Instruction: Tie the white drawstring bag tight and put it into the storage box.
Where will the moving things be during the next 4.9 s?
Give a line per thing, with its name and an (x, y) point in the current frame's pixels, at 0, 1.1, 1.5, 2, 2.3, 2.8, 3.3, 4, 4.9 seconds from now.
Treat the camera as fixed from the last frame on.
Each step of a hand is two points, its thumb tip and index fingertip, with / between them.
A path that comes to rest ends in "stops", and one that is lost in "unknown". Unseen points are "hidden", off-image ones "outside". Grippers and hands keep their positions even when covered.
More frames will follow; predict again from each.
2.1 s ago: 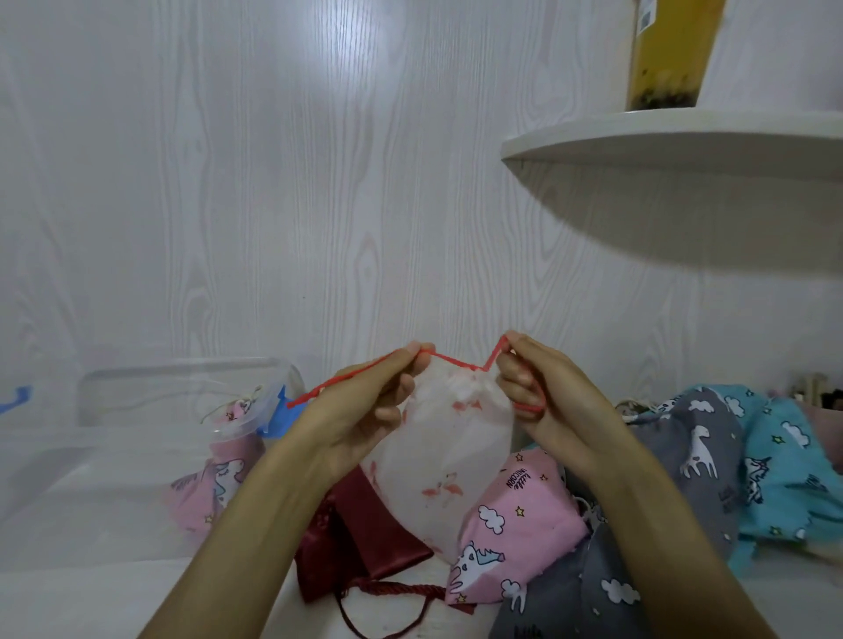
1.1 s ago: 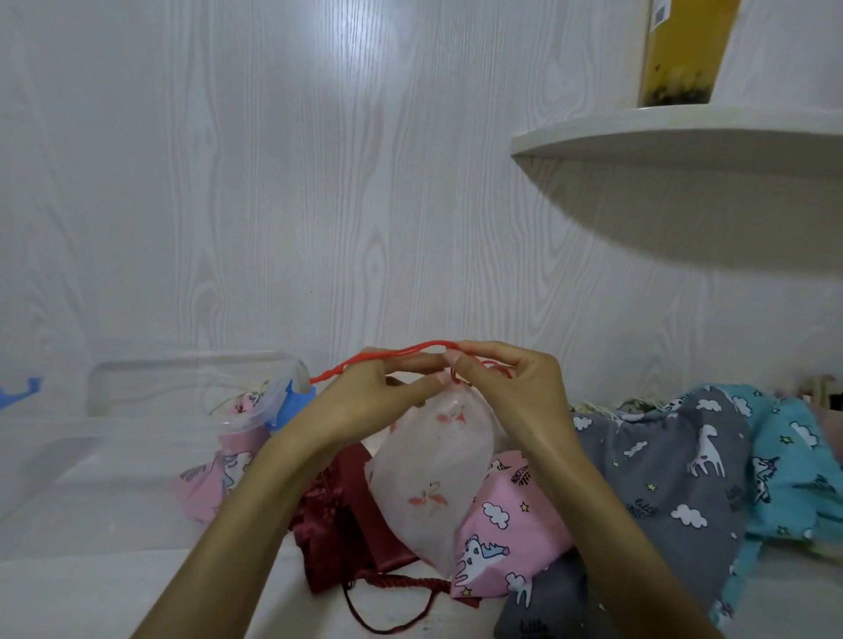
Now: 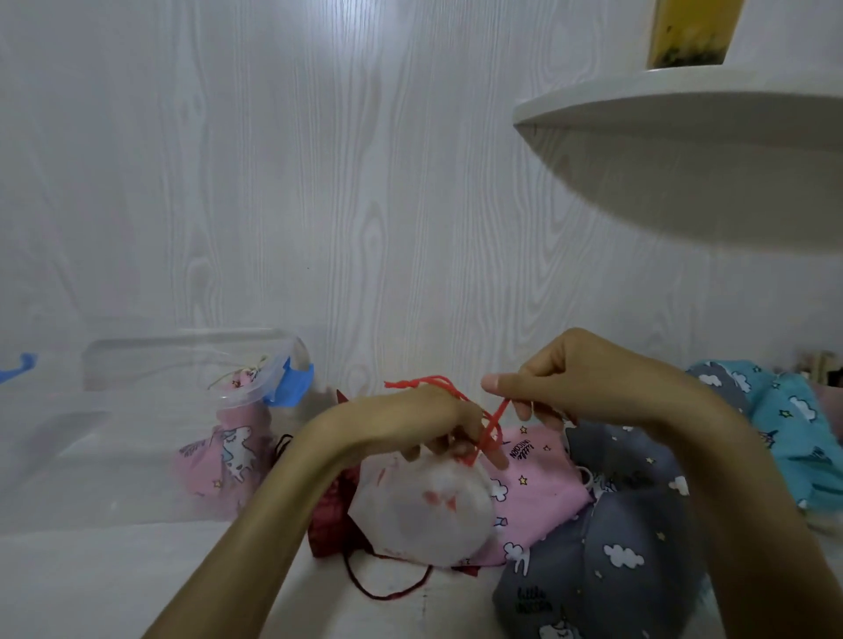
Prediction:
white flamingo-print drawstring bag: (424, 506) (426, 467) (428, 471) (424, 460) (427, 461) (425, 464) (415, 464) (431, 465) (427, 457)
left hand: (489, 433)/(510, 466) (445, 356)/(475, 378) (454, 358)/(468, 392) (453, 363)/(458, 355) (460, 369)/(462, 355) (451, 381)/(445, 363) (435, 369)/(432, 352) (449, 361)/(444, 351) (433, 342)/(430, 358)
right hand: (475, 376)/(524, 424) (527, 313)/(527, 326) (456, 374)/(444, 362) (457, 377)/(461, 383) (459, 373)/(442, 370) (445, 380)/(430, 387) (436, 369)/(429, 380) (453, 358)/(446, 366) (474, 323)/(512, 380)

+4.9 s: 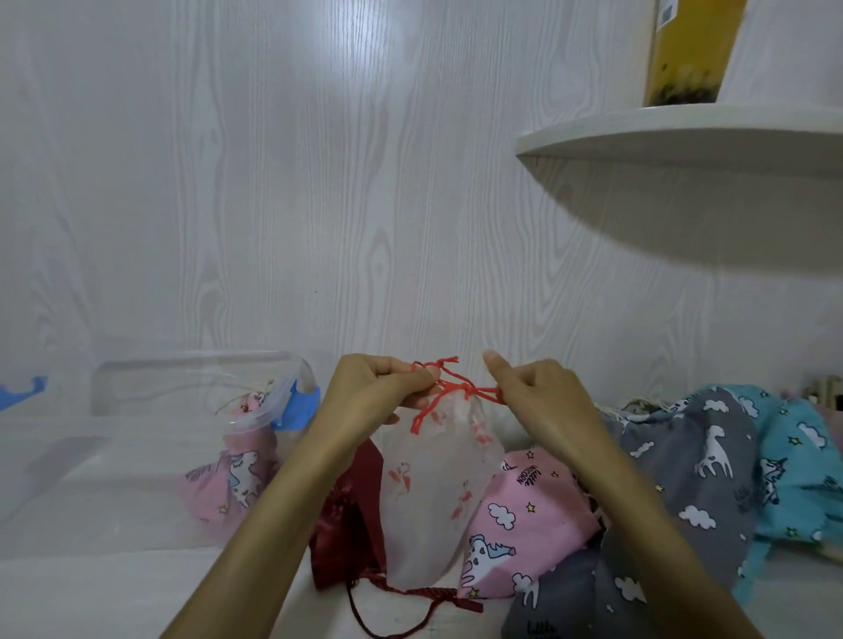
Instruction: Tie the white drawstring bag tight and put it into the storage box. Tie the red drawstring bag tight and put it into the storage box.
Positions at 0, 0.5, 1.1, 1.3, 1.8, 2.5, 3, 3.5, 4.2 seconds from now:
white flamingo-print drawstring bag: (435, 485) (413, 488) (257, 285) (180, 249) (154, 465) (157, 456) stops
dark red satin drawstring bag: (349, 524) (349, 524) (349, 524) (349, 524) (349, 524) (358, 517) (429, 477) (406, 471) (436, 468)
left hand: (439, 368)/(437, 383) (433, 419)/(440, 374) (253, 212)/(283, 170) (167, 158)/(195, 125) (194, 402)/(196, 411) (354, 485)/(360, 489) (375, 531)/(386, 537) (388, 505)/(381, 478) (379, 506)/(391, 439)
right hand: (480, 348)/(518, 405) (422, 432)/(427, 392) (343, 311)/(340, 283) (213, 298)/(258, 241) (268, 386)/(230, 381) (381, 551)/(387, 517) (480, 419)/(477, 424) (414, 541)/(467, 554) (586, 430)/(608, 458)

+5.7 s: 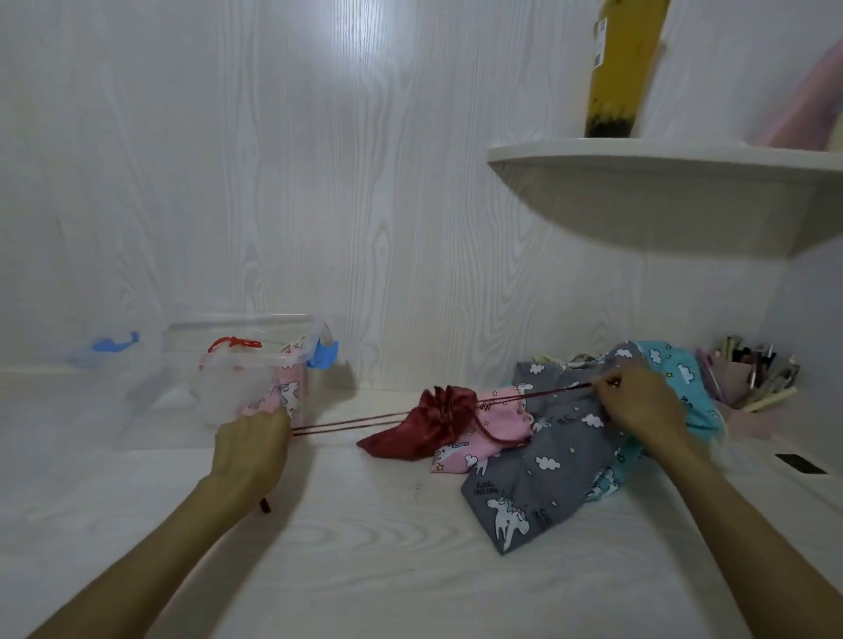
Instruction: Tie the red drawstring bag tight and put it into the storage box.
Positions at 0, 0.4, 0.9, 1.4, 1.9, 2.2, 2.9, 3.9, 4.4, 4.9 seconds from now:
dark red satin drawstring bag: (424, 426) (424, 444) (423, 431) (397, 435) (396, 451) (403, 454) (387, 425) (400, 504) (404, 446) (426, 357)
left hand: (274, 426)/(274, 419) (379, 462)/(386, 445) (387, 459)/(393, 456) (383, 380)/(384, 384) (359, 429)/(369, 440) (385, 459)/(357, 472) (360, 362)/(343, 384) (402, 408)/(396, 435) (406, 378)/(415, 377) (414, 396)/(427, 374)
right hand: (599, 377)/(602, 406) (546, 400)/(530, 390) (471, 453)/(470, 454) (463, 389)/(461, 394) (461, 421)/(452, 433) (447, 428)/(443, 440) (466, 381)/(460, 396) (403, 423)/(389, 450) (402, 369)/(400, 372) (421, 352)/(415, 355)

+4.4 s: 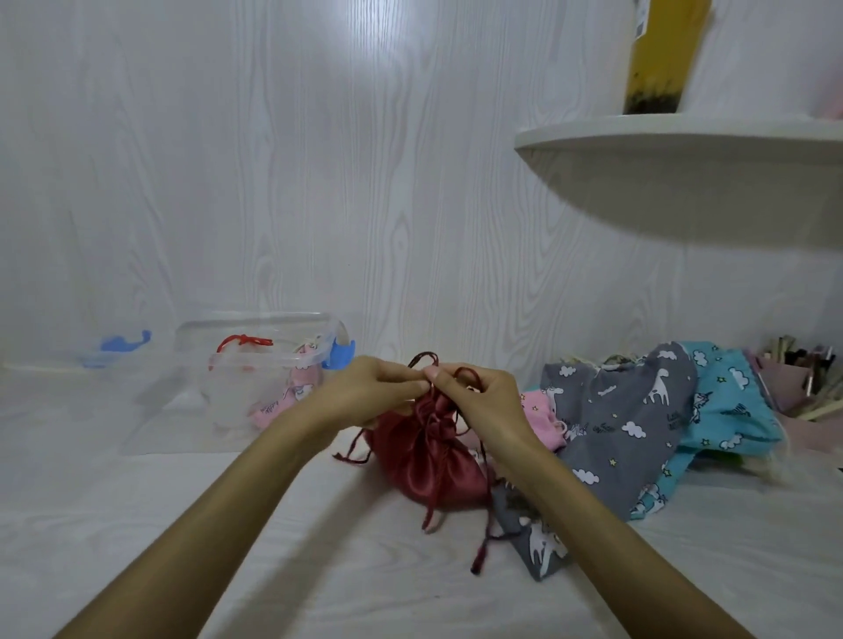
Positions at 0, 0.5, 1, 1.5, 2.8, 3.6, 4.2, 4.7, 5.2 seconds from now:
dark red satin drawstring bag: (428, 455) (450, 357) (444, 406) (426, 374) (411, 456) (430, 458) (428, 451) (428, 428) (433, 420)
left hand: (430, 380)/(439, 378) (437, 399)/(451, 375) (456, 370)/(464, 385) (399, 321)/(405, 319) (456, 422)/(459, 461) (452, 381)/(471, 407) (446, 368)/(460, 385) (440, 358)/(450, 357) (440, 356)/(448, 347)
right hand: (426, 370)/(423, 372) (444, 352)/(438, 354) (447, 359)/(444, 361) (462, 367)/(461, 377) (475, 354)/(496, 373) (454, 384)/(440, 381) (535, 352)/(538, 353) (451, 364)/(450, 373) (436, 374)/(433, 379)

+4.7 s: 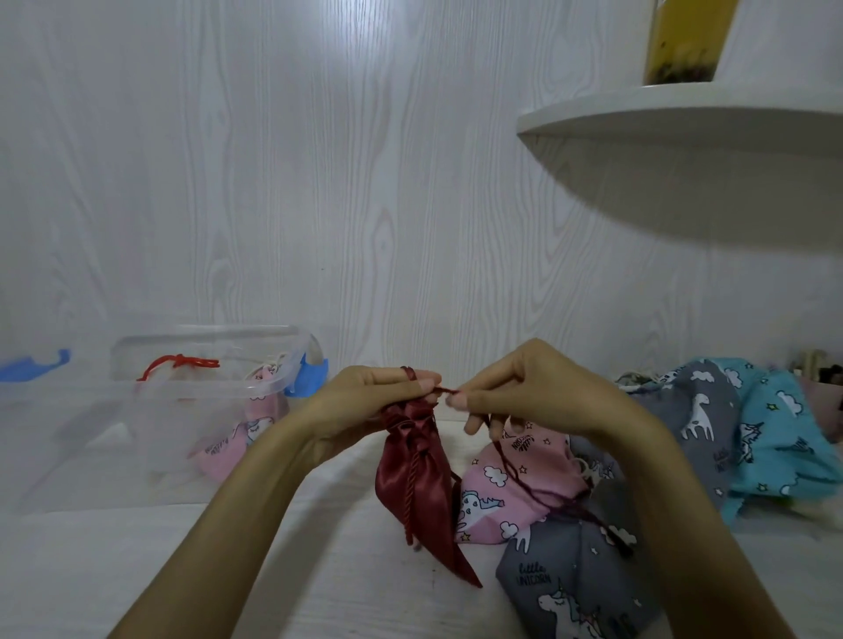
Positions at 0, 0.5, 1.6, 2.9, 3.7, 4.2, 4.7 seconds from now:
dark red satin drawstring bag: (419, 481) (425, 470) (439, 474) (438, 481) (407, 491) (436, 535) (456, 532)
left hand: (432, 386)/(446, 384) (434, 387)/(443, 372) (434, 374)/(437, 365) (419, 365)/(431, 376) (398, 365)/(415, 368) (454, 469)/(438, 495) (465, 439)/(487, 475)
right hand: (448, 396)/(447, 408) (428, 407)/(424, 415) (436, 384)/(428, 387) (455, 392)/(460, 401) (442, 475)/(437, 489) (468, 385)/(511, 415) (459, 360)/(471, 364)

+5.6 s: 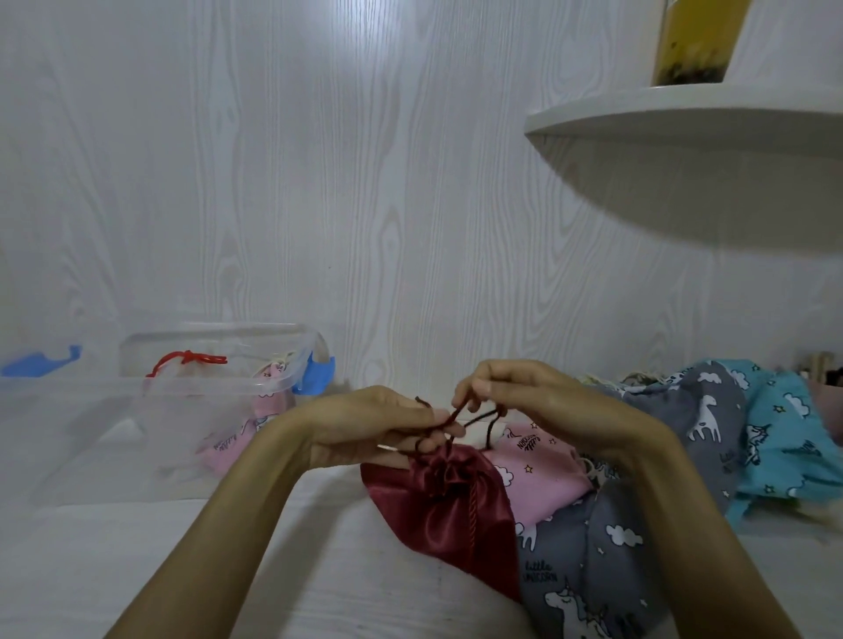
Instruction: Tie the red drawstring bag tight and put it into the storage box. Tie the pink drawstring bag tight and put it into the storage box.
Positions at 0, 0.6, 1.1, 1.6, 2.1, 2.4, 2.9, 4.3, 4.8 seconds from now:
dark red satin drawstring bag: (450, 511) (454, 455) (456, 462) (437, 470) (441, 466) (450, 445) (437, 507) (219, 237) (226, 332)
left hand: (453, 411)/(469, 433) (442, 407)/(452, 401) (442, 405)/(448, 388) (440, 384)/(444, 372) (438, 380)/(448, 367) (402, 371)/(405, 368) (433, 453)/(437, 389) (198, 232)/(197, 210) (196, 324)/(227, 295)
right hand: (464, 385)/(458, 407) (461, 378)/(444, 385) (451, 410)/(443, 411) (430, 400)/(420, 418) (449, 378)/(439, 385) (502, 396)/(502, 404) (460, 459)/(456, 459) (259, 259)/(235, 242) (274, 344)/(249, 343)

